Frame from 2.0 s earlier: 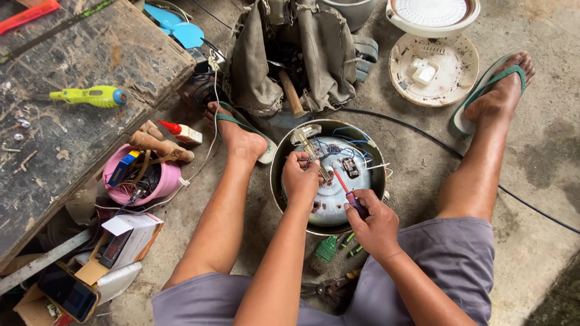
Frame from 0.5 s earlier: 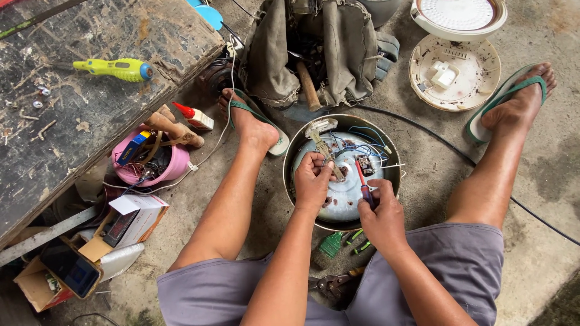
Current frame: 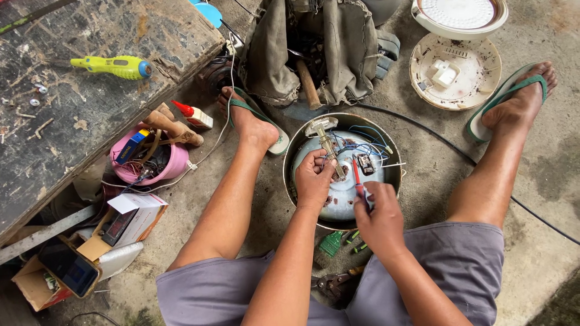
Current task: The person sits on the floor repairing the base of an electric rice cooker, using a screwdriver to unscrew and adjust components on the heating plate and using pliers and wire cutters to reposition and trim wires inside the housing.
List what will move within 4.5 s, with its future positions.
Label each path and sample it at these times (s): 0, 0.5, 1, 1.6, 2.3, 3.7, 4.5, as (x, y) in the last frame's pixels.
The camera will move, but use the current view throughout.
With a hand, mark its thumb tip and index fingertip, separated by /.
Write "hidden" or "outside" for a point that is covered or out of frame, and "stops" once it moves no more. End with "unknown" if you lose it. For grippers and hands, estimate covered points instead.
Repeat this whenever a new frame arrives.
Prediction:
green and black pliers: (355, 241) (355, 241) (381, 235) (402, 231) (328, 228) (295, 226) (294, 225)
right hand: (358, 199)/(366, 185) (378, 226)/(388, 226) (383, 232)/(386, 235) (408, 236)/(404, 227) (356, 234)/(352, 230) (362, 224)/(370, 221) (366, 224)/(375, 222)

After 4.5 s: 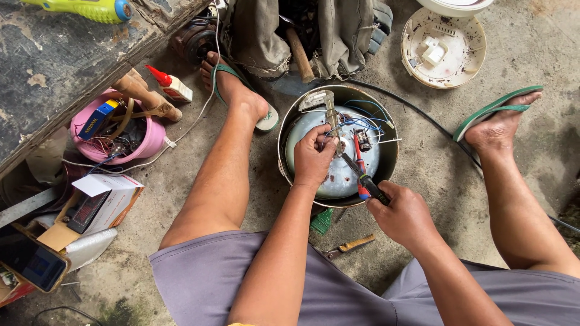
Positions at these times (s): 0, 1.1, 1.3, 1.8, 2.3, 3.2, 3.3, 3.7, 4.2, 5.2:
green and black pliers: (364, 179) (364, 178) (364, 171) (373, 177) (369, 166) (367, 165) (366, 165) (365, 165) (364, 168) (364, 194)
right hand: (369, 201)/(377, 200) (369, 202)/(375, 187) (376, 198)/(373, 183) (389, 206)/(391, 192) (395, 191)/(386, 171) (393, 191)/(386, 167) (393, 191)/(385, 168) (396, 190)/(390, 167) (383, 199)/(381, 187) (375, 226)/(379, 207)

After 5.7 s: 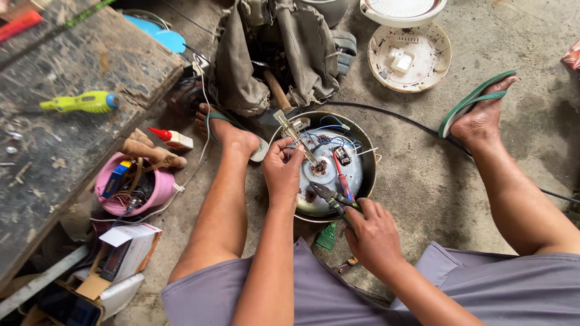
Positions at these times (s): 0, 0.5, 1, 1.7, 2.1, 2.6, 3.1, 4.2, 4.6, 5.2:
green and black pliers: (334, 200) (337, 205) (342, 205) (350, 205) stops
metal switch lever: (295, 138) (319, 162) (324, 174) (332, 240) (399, 160) (451, 97) (433, 84) (420, 66) stops
rice cooker housing with heating plate: (322, 167) (322, 167) (322, 167) (322, 167) (322, 167) (326, 176) (296, 218) (324, 182) (323, 167) (307, 156)
left hand: (302, 147)/(294, 140) (320, 172)/(316, 161) (328, 195)/(323, 180) (311, 221)/(306, 206) (295, 218)/(291, 206) (322, 197)/(311, 177) (212, 142)/(205, 142) (240, 112)/(236, 108) (326, 188)/(319, 171) (310, 181)/(302, 163)
right hand: (348, 227)/(347, 207) (340, 221)/(345, 205) (338, 201)/(331, 204) (348, 228)/(342, 228) (414, 194)/(401, 191) (442, 122)/(444, 123) (428, 110)/(431, 108) (474, 116)/(479, 105) (537, 68)/(492, 68) outside

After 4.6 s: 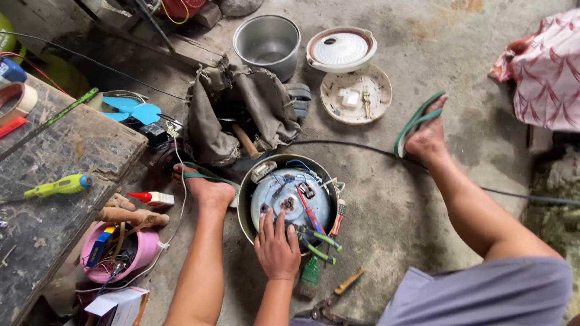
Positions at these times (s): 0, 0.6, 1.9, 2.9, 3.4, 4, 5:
green and black pliers: (313, 241) (313, 241) (313, 241) (293, 244) stops
rice cooker housing with heating plate: (288, 205) (269, 199) (275, 209) stops
left hand: (290, 226)/(281, 211) (274, 222)/(265, 206) (296, 240)/(280, 218) (280, 230)/(269, 217) (279, 212)/(276, 209) (280, 212)/(275, 210) (274, 185)/(268, 184)
right hand: (447, 95)/(418, 96) (526, 83)/(489, 79) (432, 101)/(408, 98) (296, 262)/(299, 228) (297, 257)/(299, 231) (299, 256)/(301, 230) (303, 236)/(306, 218)

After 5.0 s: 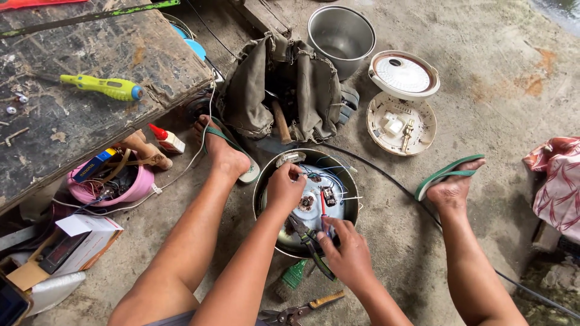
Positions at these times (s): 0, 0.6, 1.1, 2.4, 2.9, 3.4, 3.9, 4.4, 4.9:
left hand: (304, 177)/(299, 173) (305, 169)/(307, 160) (249, 179)/(248, 156) (286, 239)/(280, 201) (284, 237)/(284, 205) stops
right hand: (319, 236)/(326, 221) (349, 193)/(342, 163) (339, 180)/(341, 166) (339, 167)/(350, 164) (332, 198)/(342, 189) (333, 197)/(340, 193) (334, 194)/(339, 195) (336, 194)/(340, 195) (330, 208)/(342, 205)

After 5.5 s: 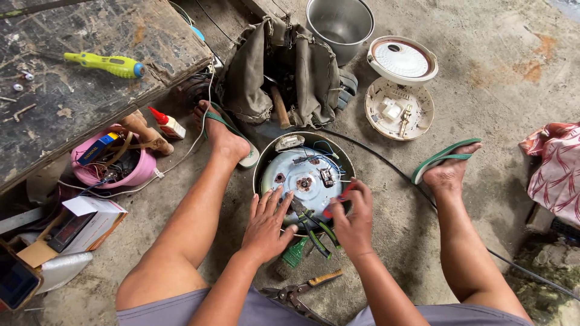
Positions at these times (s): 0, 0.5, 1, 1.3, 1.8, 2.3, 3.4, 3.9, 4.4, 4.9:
red and blue screwdriver: (337, 201) (368, 214) (360, 212) (370, 203) (365, 241) hidden hidden hidden hidden hidden
green and black pliers: (312, 225) (312, 225) (312, 225) (312, 225) (312, 225) (312, 225) (334, 252) (331, 243) stops
left hand: (294, 227)/(290, 191) (295, 246)/(291, 233) (340, 201)/(336, 192) (338, 199)/(333, 192) (324, 199)/(325, 193) (325, 219)/(329, 202) (361, 283)/(357, 276) (345, 195)/(341, 189) (349, 195)/(342, 182) (348, 196)/(340, 183)
right hand: (333, 200)/(341, 198) (365, 224)/(365, 226) (361, 220)/(364, 210) (370, 212)/(374, 204) (371, 244)/(380, 235) (377, 282)/(378, 276) (414, 231)/(436, 219) (368, 203)/(384, 190) stops

